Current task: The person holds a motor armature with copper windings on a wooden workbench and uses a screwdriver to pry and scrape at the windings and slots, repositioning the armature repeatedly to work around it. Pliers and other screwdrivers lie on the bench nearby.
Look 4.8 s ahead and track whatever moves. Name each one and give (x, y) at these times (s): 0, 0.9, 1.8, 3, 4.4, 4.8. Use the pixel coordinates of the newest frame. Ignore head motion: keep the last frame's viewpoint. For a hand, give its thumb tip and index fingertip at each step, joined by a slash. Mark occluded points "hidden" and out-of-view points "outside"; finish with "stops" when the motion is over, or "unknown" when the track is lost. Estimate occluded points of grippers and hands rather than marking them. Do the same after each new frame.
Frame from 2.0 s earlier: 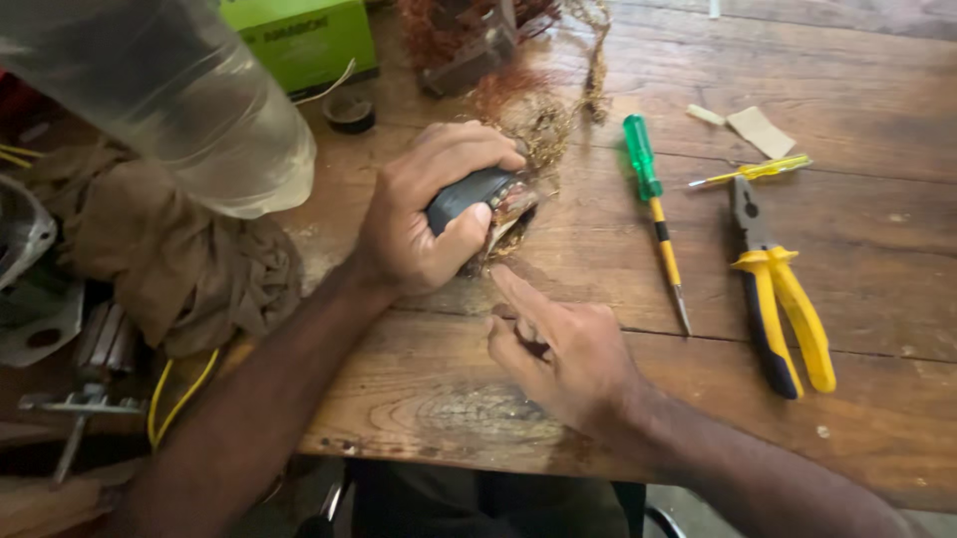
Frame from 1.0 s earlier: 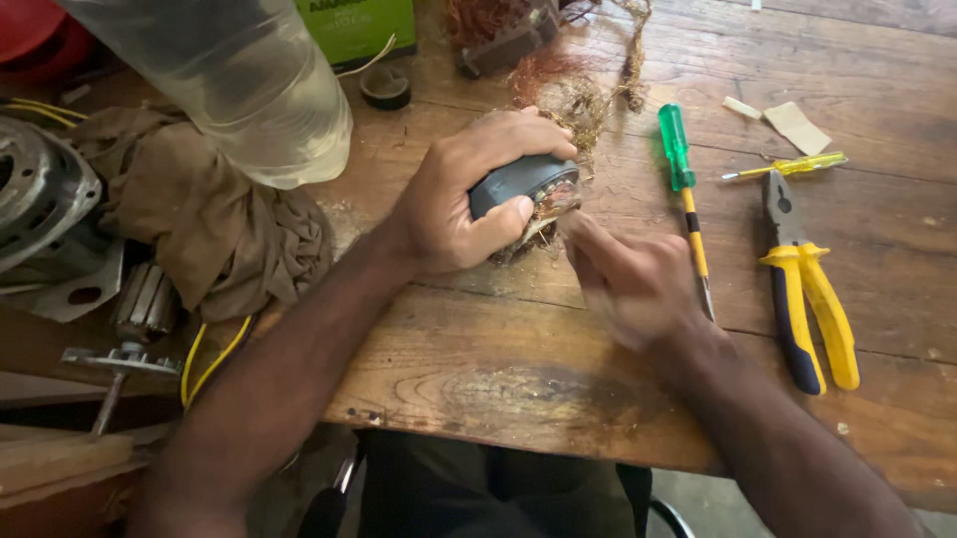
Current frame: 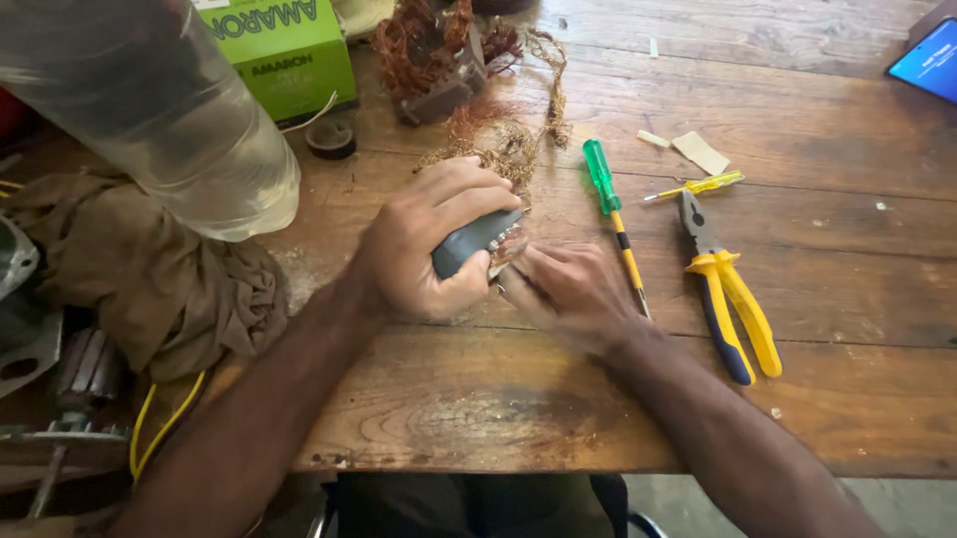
left hand: (471, 260)/(504, 197) (481, 246)/(493, 186) (508, 251)/(505, 192) (492, 215)/(491, 184) (498, 224)/(496, 189) (497, 225)/(493, 192)
right hand: (506, 276)/(526, 280) (502, 271)/(504, 260) (512, 262)/(515, 258) (529, 246)/(524, 245) (518, 263)/(532, 275) (503, 281)/(513, 294)

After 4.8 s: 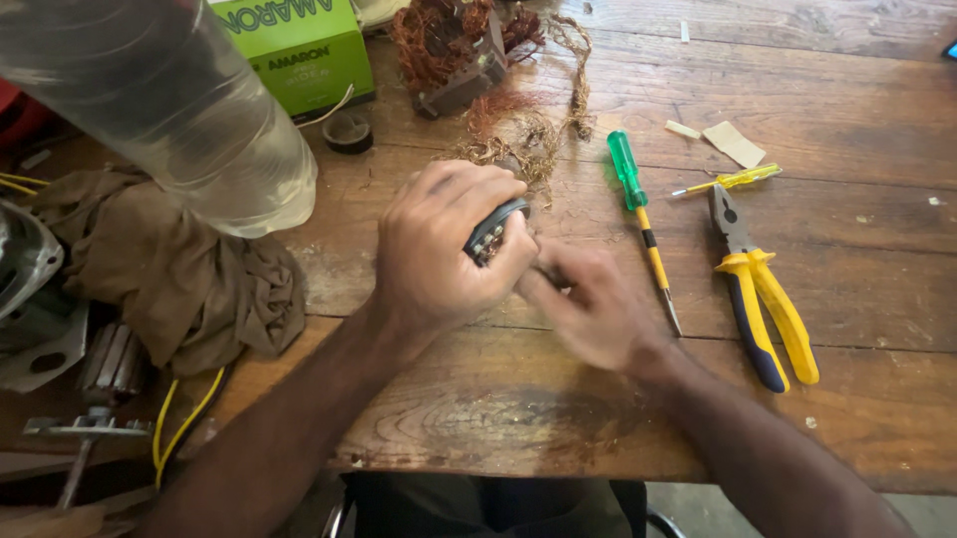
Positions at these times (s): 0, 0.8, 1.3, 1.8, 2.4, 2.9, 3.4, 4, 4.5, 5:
grey motor armature with copper windings: (495, 232) (497, 230) (498, 235) (498, 232) (496, 230) (502, 223) (505, 221) (514, 198) (501, 217) (506, 230)
yellow-handled pliers: (748, 272) (748, 272) (748, 272) (748, 272) (748, 272) (748, 272) (748, 272) (754, 266) (723, 313) (572, 338)
left hand: (516, 222)/(513, 187) (519, 227)/(514, 187) (519, 226)/(517, 190) (519, 226)/(514, 187) (518, 224)/(513, 185) (505, 198)/(514, 175) (518, 192)/(529, 171) (532, 266)/(531, 248) (502, 277)/(491, 258) (489, 287)/(500, 280)
right hand: (522, 278)/(531, 291) (530, 273)/(522, 251) (522, 270)/(514, 272) (528, 269)/(511, 264) (511, 291)/(519, 248) (547, 259)/(542, 244) (728, 181)/(740, 174) (734, 318)/(785, 317) (722, 354)/(684, 350) (596, 396)/(568, 405)

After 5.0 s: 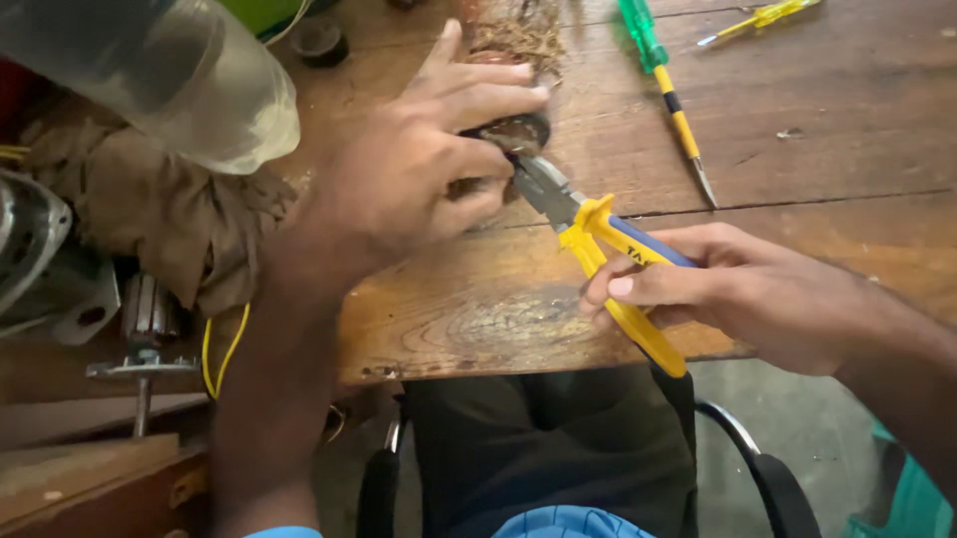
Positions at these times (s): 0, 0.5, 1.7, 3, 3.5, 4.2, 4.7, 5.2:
grey motor armature with copper windings: (508, 123) (512, 109) (521, 105) (514, 128) (487, 129) (488, 150) stops
yellow-handled pliers: (595, 233) (593, 228) (569, 205) (799, 146) (794, 113) (813, 126) stops
left hand: (500, 190)/(510, 180) (495, 202)/(486, 176) (508, 197)/(512, 160) (515, 171)/(522, 87) (497, 73)/(443, 78) (483, 103)/(499, 103) (485, 105)/(497, 115) (478, 88)/(504, 116)
right hand: (625, 288)/(598, 302) (624, 274)/(591, 291) (576, 253)/(603, 233) (779, 216)/(808, 184) (760, 152)/(770, 135) (503, 223)/(491, 177) (515, 213)/(489, 168) (513, 205)/(508, 179)

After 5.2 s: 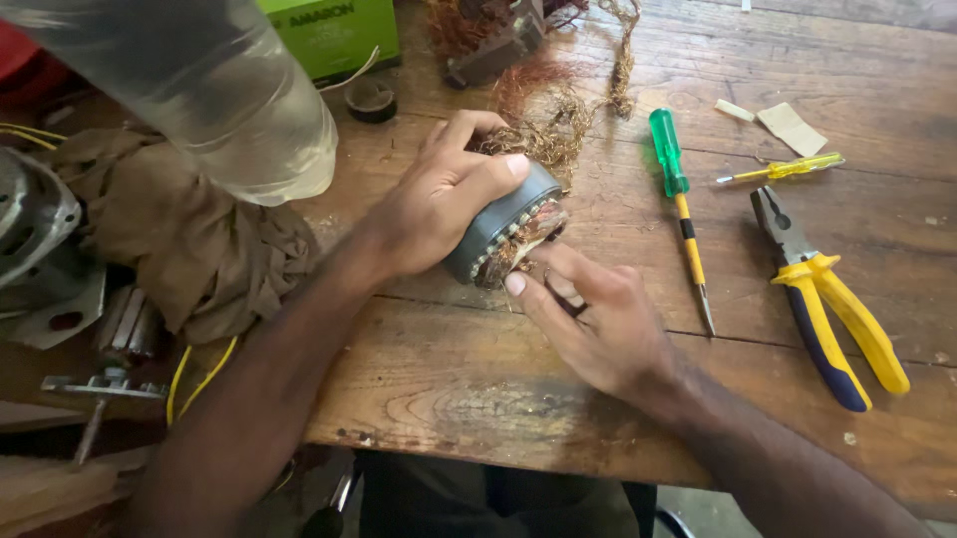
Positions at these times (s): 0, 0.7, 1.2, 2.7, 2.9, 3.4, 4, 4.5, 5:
grey motor armature with copper windings: (505, 226) (492, 225) (537, 227) (577, 203) (582, 198) (589, 198) (563, 211) stops
left hand: (508, 173)/(524, 199) (435, 180)/(481, 176) (516, 222)/(525, 205) (520, 233)/(490, 225) (527, 228)/(487, 224) (541, 301)/(541, 259) (509, 293)/(497, 261) (515, 271)/(519, 203) (534, 196)/(525, 146)
right hand: (518, 286)/(518, 259) (539, 272)/(543, 250) (539, 261)/(594, 143) (563, 261)/(605, 125) (571, 248)/(607, 120) (577, 250)/(614, 122) (547, 294)/(591, 146) stops

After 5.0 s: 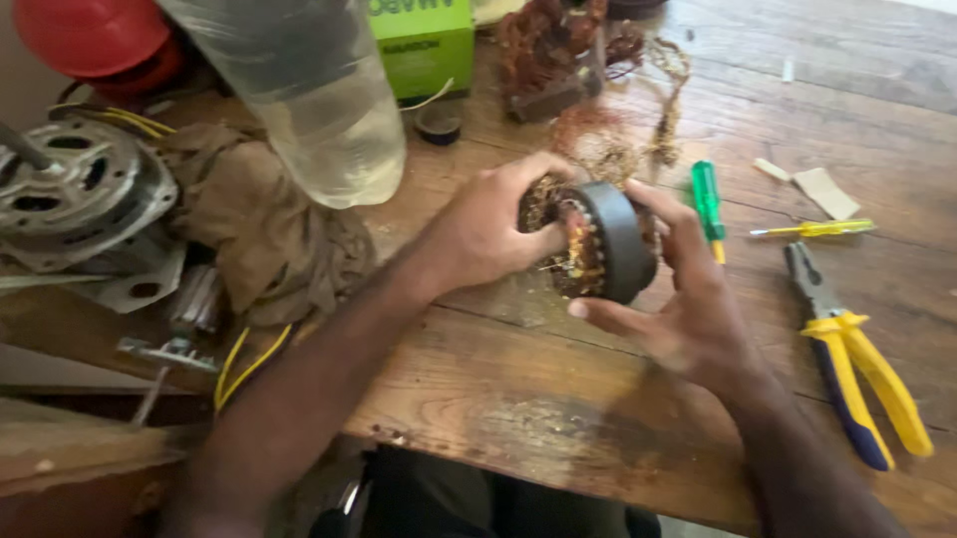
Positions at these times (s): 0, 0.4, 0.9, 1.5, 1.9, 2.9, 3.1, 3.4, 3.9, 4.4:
grey motor armature with copper windings: (601, 241) (603, 240) (598, 236) (598, 229) (618, 232) (601, 220) (600, 219) (597, 215) (591, 212) (586, 211)
green-handled screwdriver: (716, 245) (716, 245) (716, 245) (713, 255) (835, 158) (759, 330) (739, 316) (740, 291) (761, 272) (763, 264)
left hand: (576, 227)/(570, 180) (554, 227)/(583, 172) (599, 279)/(595, 187) (567, 251)/(608, 180) (622, 314)/(660, 204) (595, 290)/(654, 205) (594, 290)/(651, 204) (586, 288)/(639, 194) (581, 279)/(636, 183) (571, 277)/(628, 177)
right hand: (576, 316)/(631, 186) (572, 308)/(630, 185) (583, 277)/(673, 174) (704, 242)/(729, 252) (831, 176)/(815, 188) (698, 301)/(744, 286) (680, 298)/(727, 280) (692, 263)/(700, 255) (722, 249)/(699, 268) (729, 237)/(700, 249)

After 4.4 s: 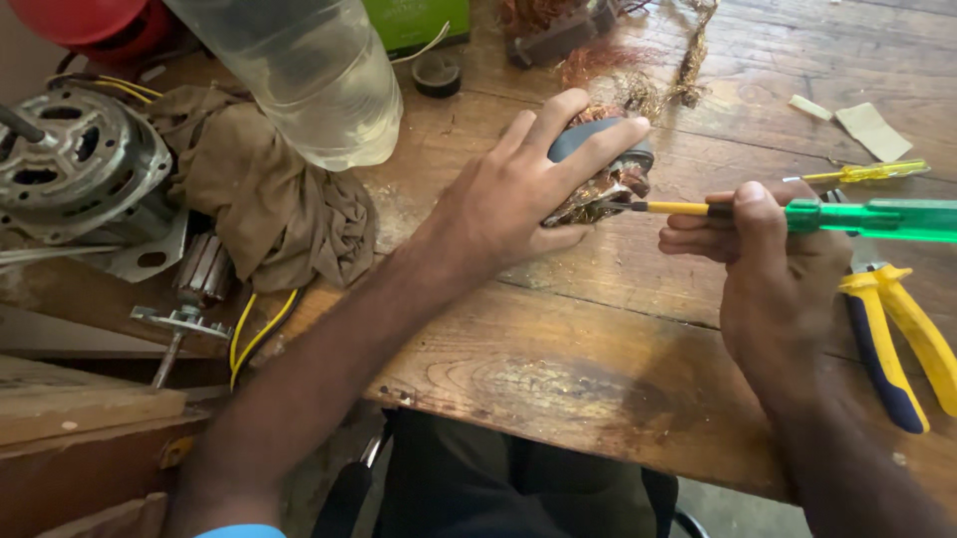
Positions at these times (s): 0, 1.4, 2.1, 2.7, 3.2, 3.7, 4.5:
green-handled screwdriver: (792, 215) (763, 299) (768, 290) (732, 315) (761, 280) (761, 283) (713, 320)
left hand: (584, 235)/(643, 124) (595, 244)/(646, 136) (602, 244)/(652, 132) (593, 245)/(649, 139) (587, 240)/(639, 121) (587, 244)/(634, 128) (585, 248)/(626, 130)
right hand: (756, 186)/(723, 201) (673, 264)/(667, 248) (676, 248)/(662, 256) (665, 284)/(643, 262) (664, 242)/(650, 243) (667, 248)/(655, 253) (645, 275)/(635, 264)

